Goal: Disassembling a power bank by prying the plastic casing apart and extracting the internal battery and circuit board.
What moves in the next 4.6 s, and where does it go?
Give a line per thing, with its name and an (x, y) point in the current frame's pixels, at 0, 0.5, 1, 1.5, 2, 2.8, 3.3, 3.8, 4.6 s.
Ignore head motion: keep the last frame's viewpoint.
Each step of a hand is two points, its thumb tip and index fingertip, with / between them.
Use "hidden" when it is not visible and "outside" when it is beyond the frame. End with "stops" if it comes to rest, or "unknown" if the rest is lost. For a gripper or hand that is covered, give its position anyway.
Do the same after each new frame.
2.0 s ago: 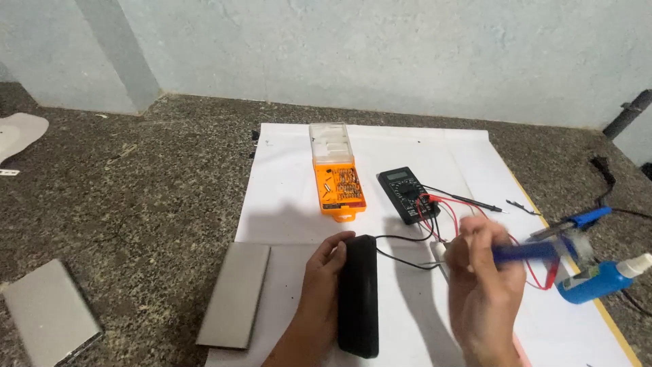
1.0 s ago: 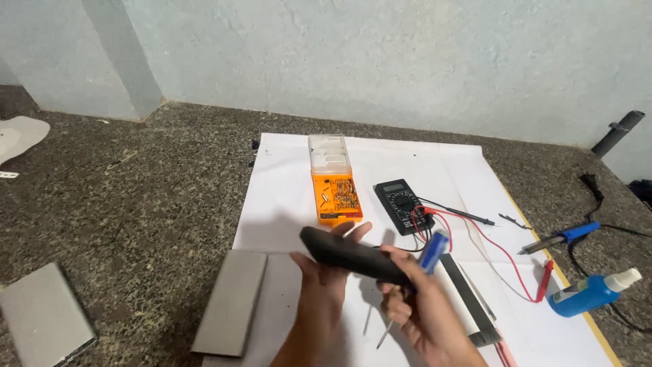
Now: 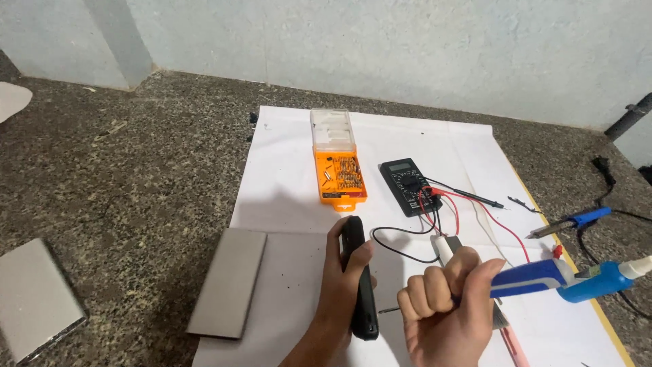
black power bank: (361, 278) (364, 281) (369, 283) (367, 279) (364, 279) (369, 284) (372, 288) stops
blue and grey screwdriver: (484, 288) (476, 294) (452, 304) (468, 290) (475, 294) (444, 324) (421, 332) (464, 291) (452, 305)
left hand: (368, 242)/(358, 223) (373, 245)/(366, 228) (382, 250)/(373, 226) (379, 246)/(368, 224) (372, 242)/(365, 229) (383, 249)/(375, 233) (388, 258)/(371, 226) (385, 255)/(376, 236) (386, 252)/(382, 232)
right hand: (495, 260)/(457, 296) (482, 268)/(443, 302) (433, 283)/(416, 313) (462, 258)/(438, 301) (472, 262)/(443, 307) (421, 305)/(414, 330) (382, 314)/(393, 342) (456, 267)/(437, 307) (437, 285)/(421, 312)

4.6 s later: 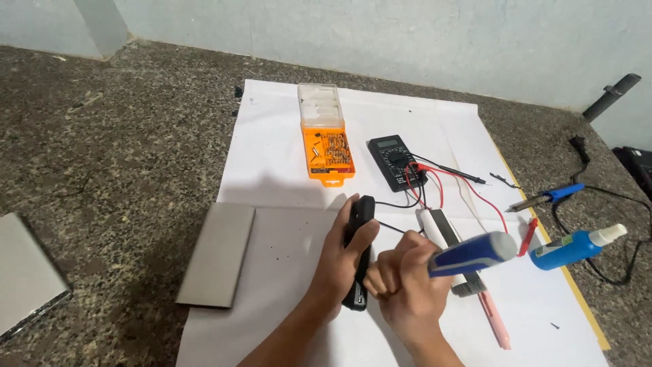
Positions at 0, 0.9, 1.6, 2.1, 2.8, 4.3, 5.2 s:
blue and grey screwdriver: (434, 265) (458, 254) (460, 257) (469, 242) (469, 239) (463, 234) (483, 243)
left hand: (373, 220)/(369, 203) (377, 221)/(374, 205) (386, 228)/(372, 203) (382, 226)/(381, 213) (390, 234)/(382, 213) (385, 228)/(386, 214) (370, 220)/(370, 203)
right hand: (421, 246)/(405, 274) (458, 225)/(428, 264) (440, 228)/(427, 264) (483, 214)/(444, 251) (473, 209)/(444, 244) (463, 203)/(440, 239) (482, 213)/(453, 247)

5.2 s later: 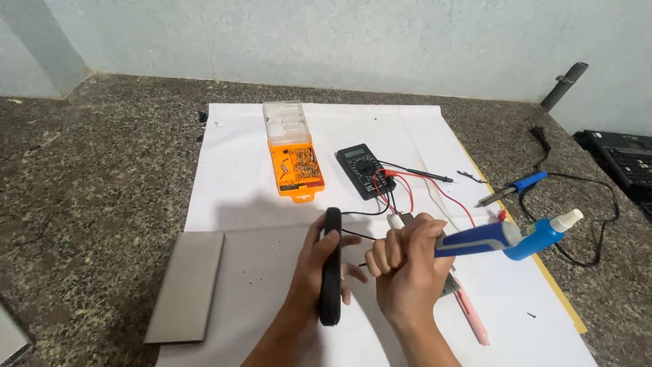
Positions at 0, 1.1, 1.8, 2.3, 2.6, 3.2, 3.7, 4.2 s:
black power bank: (331, 267) (329, 277) (324, 273) (330, 257) (336, 266) (351, 280) (355, 283) (356, 286)
blue and grey screwdriver: (438, 247) (365, 252) (364, 253) (380, 258) (449, 263) (483, 278) (481, 275) (459, 302)
left hand: (336, 234)/(339, 215) (331, 238)/(330, 212) (331, 240)/(323, 208) (348, 268)/(328, 222) (358, 292)/(339, 234) (357, 306)/(357, 244) (358, 309)/(360, 249) (362, 295)/(355, 271)
right hand: (433, 218)/(413, 254) (341, 233)/(327, 213) (339, 230)/(330, 213) (352, 238)/(337, 228) (439, 234)/(429, 260) (519, 245)/(458, 290) (521, 240)/(462, 283) (499, 316)/(463, 329)

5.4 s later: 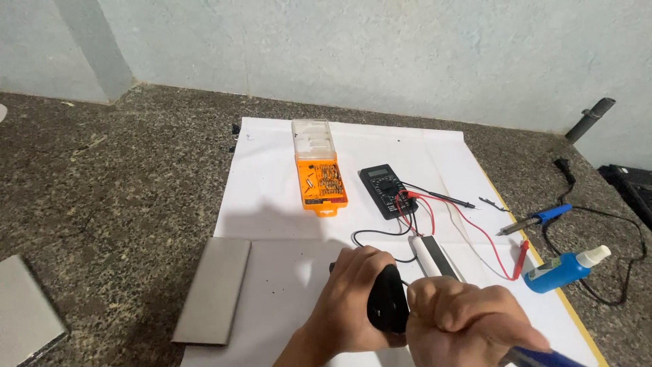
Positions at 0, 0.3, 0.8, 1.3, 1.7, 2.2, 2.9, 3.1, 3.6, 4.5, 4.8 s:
black power bank: (384, 299) (385, 296) (385, 293) (352, 279) (315, 266) (318, 271) (329, 286) (349, 281) (346, 272) (376, 300) (382, 304)
blue and grey screwdriver: (494, 345) (475, 355) (452, 349) (465, 299) (409, 284) (467, 316) (359, 319) (375, 306) (373, 299) (513, 301) (520, 313)
left hand: (408, 335)/(391, 271) (407, 322)/(393, 271) (398, 301)/(397, 270) (375, 277)/(367, 237) (256, 224)/(295, 219) (294, 231)/(322, 245) (336, 225)/(348, 251) (328, 232)/(361, 233) (338, 266)/(358, 217) (386, 322)/(400, 281) (389, 329)/(404, 285)
right hand: (534, 345)/(460, 321) (480, 318)/(446, 344) (413, 306)/(410, 335) (442, 254)/(416, 284) (380, 259)/(374, 271) (491, 292)/(451, 320) (341, 316)/(312, 269) (328, 318)/(347, 243) (348, 304)/(352, 236) (568, 278)/(500, 305) (585, 297)/(511, 317)

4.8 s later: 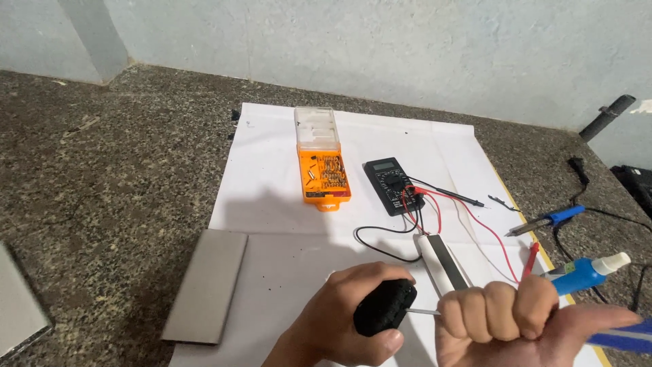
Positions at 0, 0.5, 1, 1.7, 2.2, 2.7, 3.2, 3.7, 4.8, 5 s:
black power bank: (384, 307) (383, 304) (389, 310) (382, 301) (382, 300) (387, 321) (365, 280) (335, 281) (339, 288) (343, 290)
blue and grey screwdriver: (540, 325) (545, 327) (541, 299) (503, 259) (503, 277) (470, 264) (510, 271) (357, 284) (372, 302) (380, 307)
left hand: (391, 335)/(408, 288) (389, 329)/(404, 295) (394, 339)/(410, 296) (390, 326)/(403, 291) (392, 323)/(408, 284) (402, 347)/(423, 307) (375, 296)/(389, 270) (317, 226)/(345, 232) (337, 236)/(344, 237) (346, 240)/(350, 234)
right hand: (620, 314)/(527, 328) (609, 315)/(520, 329) (572, 260)/(505, 309) (511, 219)/(486, 278) (497, 231)/(475, 297) (440, 227)/(447, 286) (529, 222)/(508, 272) (332, 266)/(327, 221) (346, 271)/(339, 231) (350, 279)/(341, 234)

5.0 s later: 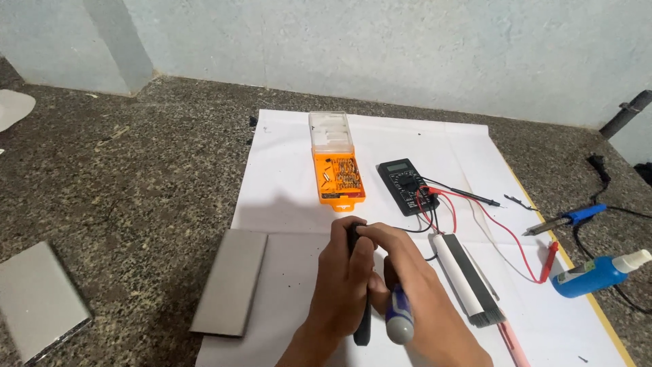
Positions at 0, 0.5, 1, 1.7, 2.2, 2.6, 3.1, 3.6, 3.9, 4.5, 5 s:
black power bank: (362, 285) (365, 278) (360, 285) (362, 285) (367, 290) (364, 291) (368, 286) (369, 287) (369, 291) (360, 299) (366, 295)
blue and grey screwdriver: (397, 301) (391, 304) (395, 297) (407, 291) (421, 291) (419, 291) (425, 284) (423, 282) (424, 290) (414, 283) (434, 259)
left hand: (363, 238)/(367, 233) (377, 245)/(377, 223) (359, 237)/(369, 226) (362, 238)/(377, 224) (386, 258)/(395, 229) (367, 256)/(382, 230) (387, 257)/(402, 247) (386, 254)/(403, 248) (383, 252)/(391, 234) (364, 231)/(380, 242) (350, 224)/(374, 236)
right hand: (369, 274)/(358, 232) (373, 277)/(370, 235) (366, 264)/(363, 231) (375, 260)/(366, 234) (390, 263)/(383, 249) (387, 274)/(385, 259) (397, 263)/(389, 254) (400, 261)/(399, 267) (392, 255)/(394, 262) (383, 258)/(388, 263) (404, 238)/(402, 249)

